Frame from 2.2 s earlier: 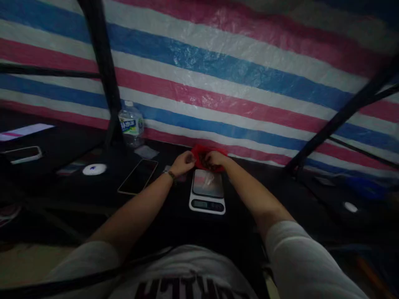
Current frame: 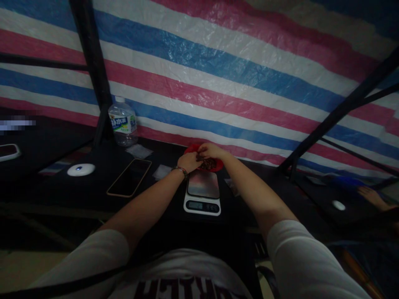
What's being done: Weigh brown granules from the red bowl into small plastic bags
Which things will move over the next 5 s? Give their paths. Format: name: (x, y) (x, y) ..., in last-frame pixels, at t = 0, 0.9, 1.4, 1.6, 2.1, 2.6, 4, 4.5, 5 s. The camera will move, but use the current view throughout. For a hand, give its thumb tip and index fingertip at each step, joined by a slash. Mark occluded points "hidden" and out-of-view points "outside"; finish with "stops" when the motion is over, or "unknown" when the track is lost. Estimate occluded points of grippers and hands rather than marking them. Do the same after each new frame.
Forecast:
right hand: (200, 155)/(198, 154) (204, 168)/(200, 167) (202, 165)/(198, 161) (200, 165)/(197, 163) (204, 163)/(201, 162) unknown

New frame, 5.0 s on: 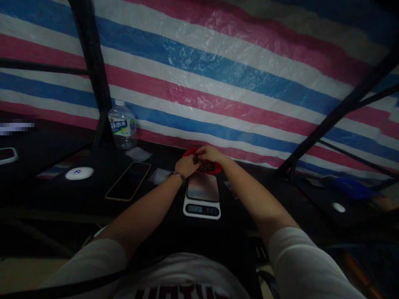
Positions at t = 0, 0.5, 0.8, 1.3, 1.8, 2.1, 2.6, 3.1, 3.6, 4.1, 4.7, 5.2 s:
right hand: (199, 158)/(194, 155) (200, 168)/(196, 164) (198, 167)/(195, 165) (202, 162)/(199, 162) (200, 155)/(196, 155) (201, 157)/(196, 157) (206, 153)/(199, 151) (205, 156)/(201, 155) (205, 158)/(199, 157) (200, 167)/(197, 166) (203, 155)/(199, 155) (202, 157)/(197, 156)

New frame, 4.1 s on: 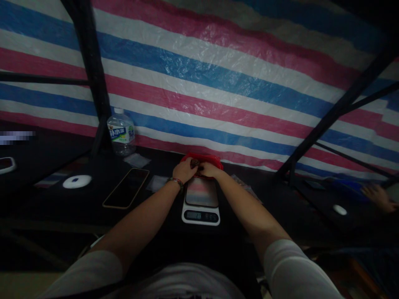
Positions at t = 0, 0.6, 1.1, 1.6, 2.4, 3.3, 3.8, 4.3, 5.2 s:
small clear plastic cup: (195, 164) (195, 166) (196, 165) (196, 166) (195, 165) (196, 164) (197, 165) (203, 168) (202, 187)
left hand: (198, 167)/(193, 161) (198, 169)/(193, 165) (198, 169)/(194, 165) (198, 169)/(194, 165) (197, 169)/(194, 163) (198, 168)/(195, 162) (198, 170)/(195, 158) (199, 172)/(200, 159) (199, 174)/(209, 171)
right hand: (199, 172)/(196, 171) (201, 160)/(198, 160) (201, 162)/(195, 161) (205, 161)/(199, 161) (203, 164)/(199, 163) (197, 169)/(195, 161) (197, 167)/(196, 161) (203, 170)/(203, 160) (205, 191)/(202, 196)

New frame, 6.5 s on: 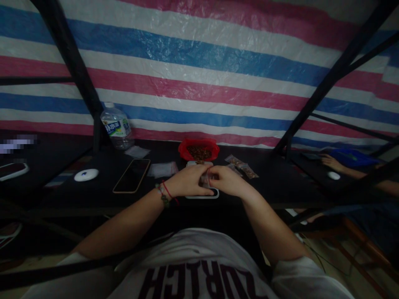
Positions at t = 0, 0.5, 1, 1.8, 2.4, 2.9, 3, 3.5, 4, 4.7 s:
small clear plastic cup: (206, 179) (200, 168) (201, 165) (198, 157) (196, 156) (206, 166) (204, 168) hidden hidden hidden
small clear zip bag: hidden (174, 155) (181, 156) (189, 161) (189, 161) (181, 165) (183, 166) (191, 181) (209, 171) (207, 170)
left hand: (214, 195)/(217, 171) (181, 144)/(180, 146) (192, 160)/(187, 156) (196, 167)/(193, 161) (199, 166)/(197, 156) (187, 153)/(189, 148) (186, 154)/(192, 150) (196, 165)/(206, 173) (209, 177)/(211, 169) (202, 161)/(199, 162)
right hand: (210, 181)/(206, 182) (207, 168)/(208, 157) (200, 169)/(199, 161) (197, 164)/(193, 152) (198, 161)/(194, 146) (205, 170)/(200, 161) (204, 173)/(199, 162) (203, 172)/(201, 172) (217, 162)/(216, 154) (217, 162)/(217, 163)

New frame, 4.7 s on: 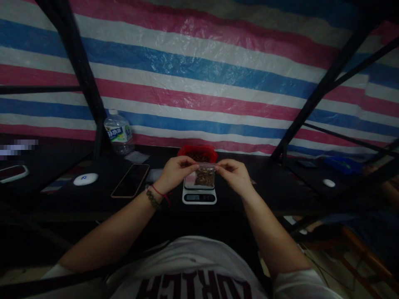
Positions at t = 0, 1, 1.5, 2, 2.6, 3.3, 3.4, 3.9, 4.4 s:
small clear zip bag: (205, 175) (204, 179) (202, 184) (204, 176) (243, 154) (230, 175) (232, 176) (234, 178) (236, 178)
small clear zip bag: hidden hidden hidden hidden (166, 174) (170, 174) (170, 174) (171, 174) (193, 173)
left hand: (200, 167)/(197, 168) (204, 172)/(203, 173) (204, 175)/(205, 176) (199, 167)/(196, 168) (177, 161)/(176, 162) (168, 183)/(171, 170) (167, 184)/(171, 169) (172, 180)/(174, 168) (188, 177)/(195, 154)
right hand: (214, 167)/(215, 169) (210, 172)/(210, 175) (206, 175)/(206, 178) (211, 168)/(212, 169) (248, 148)/(249, 144) (230, 180)/(229, 174) (231, 180)/(232, 177) (229, 166)/(229, 166) (206, 172)/(207, 181)

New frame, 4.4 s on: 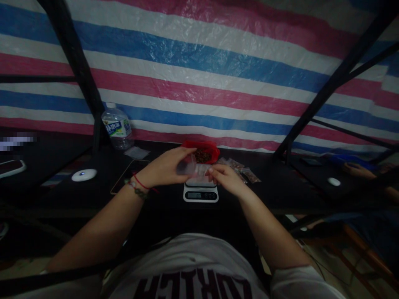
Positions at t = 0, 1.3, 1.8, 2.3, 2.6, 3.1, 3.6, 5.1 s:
small clear zip bag: (195, 171) (204, 184) (206, 180) (207, 179) (206, 177) (204, 179) (199, 181) hidden
left hand: (190, 175)/(197, 151) (207, 182)/(202, 190) (207, 179)/(202, 188) (202, 179)/(198, 186) (199, 179)/(197, 186) (210, 193)/(212, 172) (202, 188)/(208, 172) (182, 149)/(179, 145)
right hand: (209, 169)/(210, 179) (202, 186)/(205, 191) (206, 180)/(210, 190) (213, 177)/(220, 186) (214, 176)/(210, 179) (204, 184)/(201, 179) (201, 178)/(199, 180) (213, 150)/(216, 146)

